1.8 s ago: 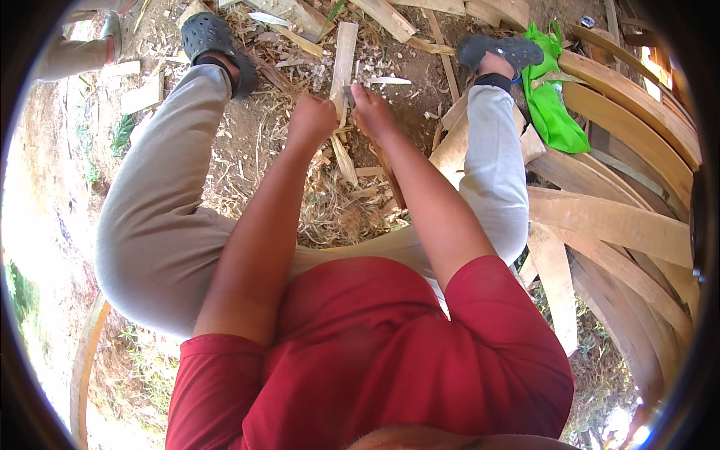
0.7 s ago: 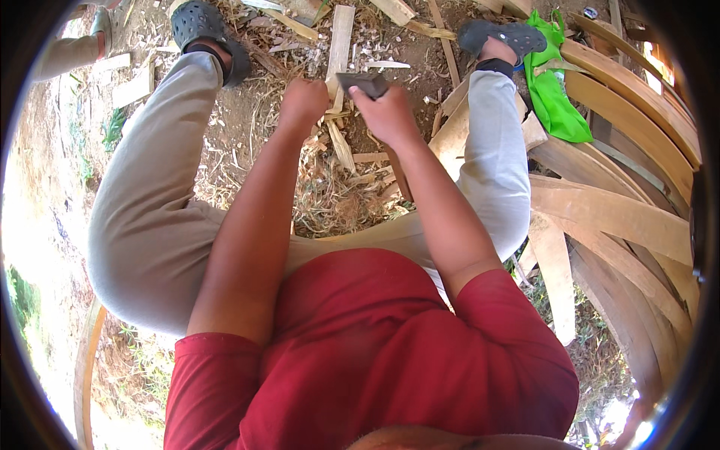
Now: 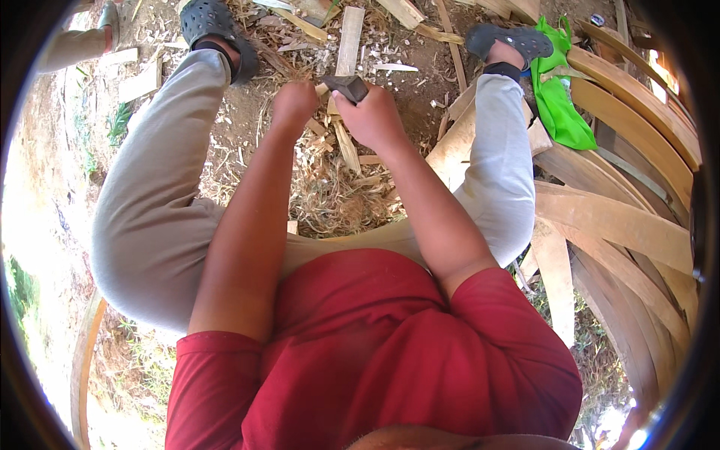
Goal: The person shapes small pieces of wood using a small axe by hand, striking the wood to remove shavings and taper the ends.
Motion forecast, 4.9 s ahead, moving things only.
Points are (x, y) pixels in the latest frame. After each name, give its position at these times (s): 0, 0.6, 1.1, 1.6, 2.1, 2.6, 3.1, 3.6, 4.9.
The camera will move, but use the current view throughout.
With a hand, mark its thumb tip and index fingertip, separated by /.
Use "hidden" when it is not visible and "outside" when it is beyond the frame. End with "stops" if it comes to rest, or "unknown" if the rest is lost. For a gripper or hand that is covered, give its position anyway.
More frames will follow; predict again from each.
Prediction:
small axe with wooden handle: (351, 89) (374, 91) (368, 90) (365, 84) (365, 80) (351, 75) (361, 87) (359, 83) (377, 82)
pale tapered piece of wood: (321, 89) (342, 89) (345, 91) (344, 89) (343, 88) (323, 82) (340, 87) (344, 84) (335, 83)
left hand: (315, 94)/(310, 97) (329, 91)/(322, 95) (331, 88)/(325, 94) (331, 87)/(324, 95) (330, 85)/(324, 95) (329, 86)/(307, 91) (335, 95)/(328, 98) (333, 88)/(326, 92) (322, 84)/(320, 94)
right hand: (339, 98)/(342, 97) (356, 98)/(359, 97) (354, 97)/(359, 99) (350, 91)/(355, 93) (353, 88)/(358, 93) (344, 86)/(349, 86) (356, 96)/(359, 95) (354, 92)/(360, 92) (361, 91)/(367, 92)

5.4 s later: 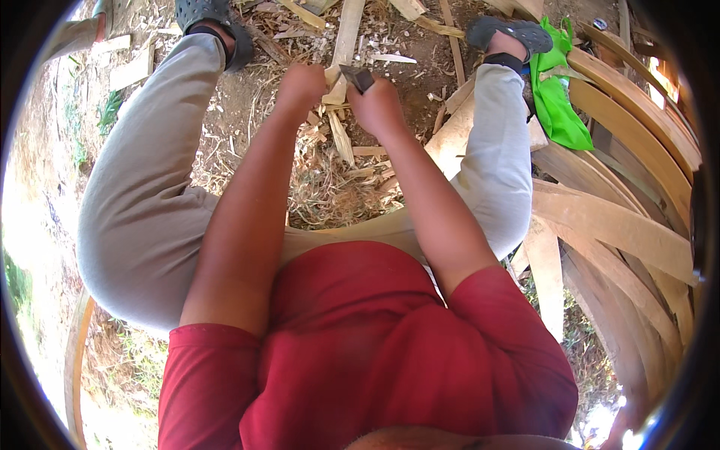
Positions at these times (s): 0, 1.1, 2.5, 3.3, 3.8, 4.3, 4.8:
small axe with wooden handle: (360, 80) (372, 77) (358, 74) (367, 97) (347, 98) (368, 96) (365, 101)
left hand: (318, 79)/(316, 83) (319, 76)/(313, 80) (319, 74)/(316, 80) (322, 83)/(323, 87) (315, 93)/(316, 93) (327, 84)/(336, 94) (328, 90)/(324, 92)
right hand: (350, 88)/(356, 84) (357, 84)/(362, 84) (352, 86)/(358, 81) (354, 104)/(358, 104) (337, 105)/(339, 94) (356, 103)/(359, 104) (355, 107)/(359, 102)

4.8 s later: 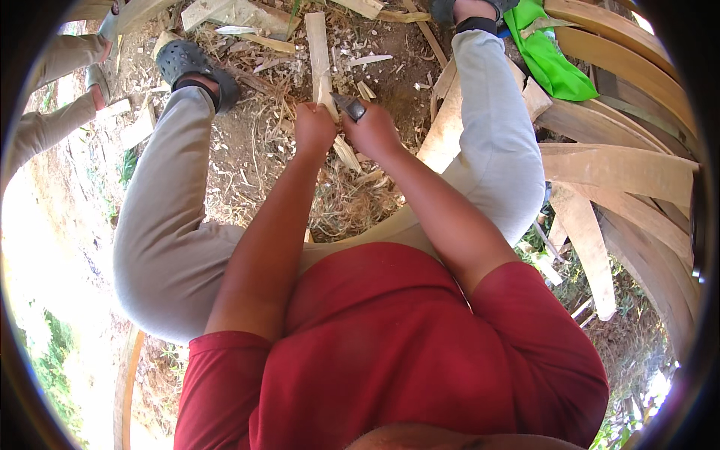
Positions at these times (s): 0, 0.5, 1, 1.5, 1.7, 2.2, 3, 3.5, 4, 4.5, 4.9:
small axe with wooden handle: (352, 108) (346, 84) (488, 114) (552, 226) (556, 229) (565, 289) (542, 410) (555, 385) (542, 435) (523, 417) (514, 421)
pale tapered piece of wood: (326, 98) (327, 98) (293, 80) (301, 127) (340, 220) (508, 337) outside outside outside outside outside
left hand: (318, 106)/(316, 108) (318, 106)/(319, 108) (278, 86)/(286, 92) (286, 180)/(276, 137) (338, 281)/(305, 206) (405, 357)/(398, 381) outside unknown
right hand: (344, 117)/(348, 110) (341, 92)/(347, 87) (507, 59)/(495, 70) (530, 246)/(535, 205) (536, 245)/(547, 202) (550, 311)/(574, 261) (575, 421)/(589, 402) (566, 398)/(574, 379) (461, 442)/outside (443, 403)/(546, 441) (444, 406)/(537, 449)

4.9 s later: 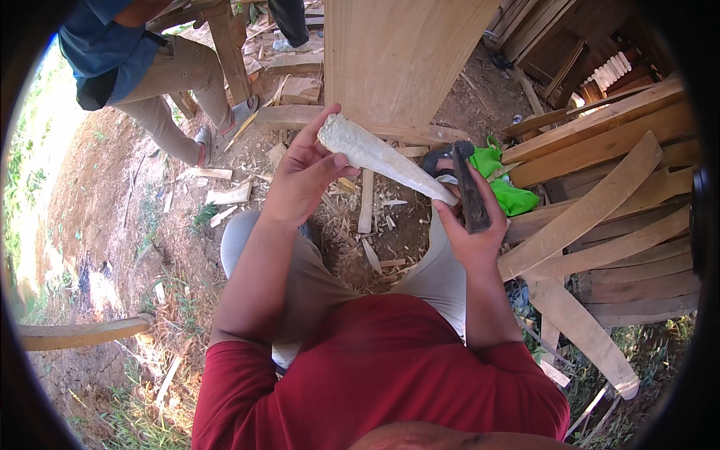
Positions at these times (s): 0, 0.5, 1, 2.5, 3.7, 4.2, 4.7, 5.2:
small axe with wooden handle: (471, 200) (463, 197) (447, 192) (448, 223) (388, 204) (376, 212) (378, 208) (376, 214)
pale tapered piece of wood: (382, 157) (382, 155) (368, 159) (356, 151) (358, 213) (362, 216) stops
left hand: (340, 160)/(334, 111) (338, 149)/(331, 113) (327, 139)/(319, 135) (332, 152)/(326, 136) (345, 216)/(343, 209) (354, 220)/(354, 220) stops
right hand: (438, 206)/(463, 166) (442, 195)/(450, 169) (430, 192)/(423, 178) (445, 202)/(442, 190) (389, 217)/(395, 212) (381, 228)/(387, 222) stops

